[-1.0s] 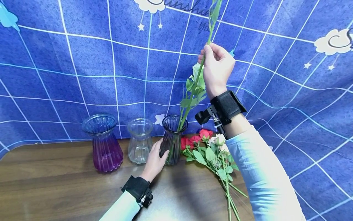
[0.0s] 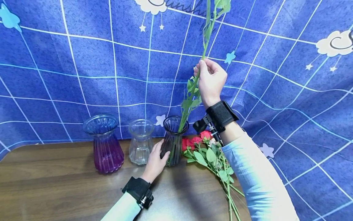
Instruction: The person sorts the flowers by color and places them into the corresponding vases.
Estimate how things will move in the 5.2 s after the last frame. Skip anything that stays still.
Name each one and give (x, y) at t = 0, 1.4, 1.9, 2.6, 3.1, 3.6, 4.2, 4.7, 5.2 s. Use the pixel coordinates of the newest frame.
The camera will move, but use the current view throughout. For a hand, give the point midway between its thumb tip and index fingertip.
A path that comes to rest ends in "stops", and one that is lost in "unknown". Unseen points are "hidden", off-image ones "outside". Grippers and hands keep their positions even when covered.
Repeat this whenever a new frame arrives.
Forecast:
long-stemmed pale green rose: (205, 50) (207, 78) (204, 85) (200, 92) (199, 96) (197, 100) (195, 103) (196, 104) (196, 106)
right hand: (196, 60) (198, 87) (194, 94) (190, 102) (188, 108) (185, 113) (182, 118) stops

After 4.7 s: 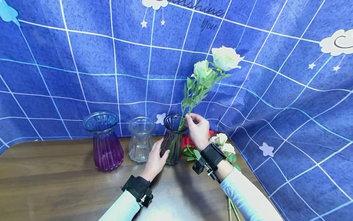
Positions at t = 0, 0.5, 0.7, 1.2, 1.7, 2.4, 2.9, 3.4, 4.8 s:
left hand: (162, 144) (162, 144) (162, 144) (162, 144) (162, 145) (151, 146) (139, 143) (138, 142) (134, 140)
right hand: (182, 115) (184, 116) (185, 117) (187, 118) (193, 123) (209, 128) (223, 141) (225, 159) (215, 172)

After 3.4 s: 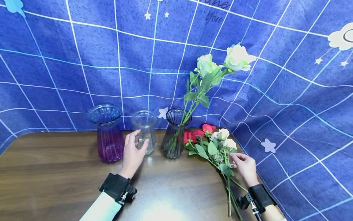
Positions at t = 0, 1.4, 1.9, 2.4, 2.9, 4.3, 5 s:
small single cream rose: (224, 153) (224, 153) (224, 153) (223, 154) (223, 155) (227, 140) (226, 141)
right hand: (226, 154) (216, 167) (216, 169) (217, 168) (217, 169) (223, 148) (219, 149)

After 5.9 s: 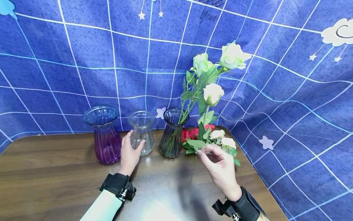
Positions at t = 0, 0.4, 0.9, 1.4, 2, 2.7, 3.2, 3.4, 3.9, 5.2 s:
small single cream rose: (200, 143) (185, 133) (174, 104) (168, 90) (164, 88) (158, 97) (153, 105) (152, 108) (151, 111) (149, 119)
right hand: (195, 153) (180, 143) (168, 113) (160, 96) (156, 92) (151, 101) (146, 109) (146, 112) (145, 116) (145, 122)

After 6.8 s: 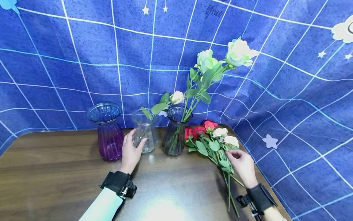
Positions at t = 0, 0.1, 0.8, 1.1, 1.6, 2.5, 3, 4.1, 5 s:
pale pink multi-bloom flower stem: (228, 163) (228, 163) (228, 163) (228, 163) (228, 161) (228, 161) (229, 161) (245, 152) (253, 136)
right hand: (223, 153) (228, 160) (227, 181) (225, 181) (225, 179) (224, 176) (225, 175) (237, 164) (242, 152)

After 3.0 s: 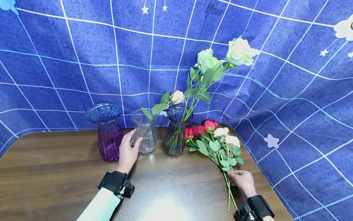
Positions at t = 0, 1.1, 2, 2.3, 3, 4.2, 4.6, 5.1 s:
pale pink multi-bloom flower stem: (229, 161) (245, 152) (253, 136) (262, 121) (253, 81) (182, 70) (174, 71) (166, 74)
right hand: (226, 175) (238, 164) (243, 152) (250, 139) (237, 107) (172, 91) (166, 89) (159, 90)

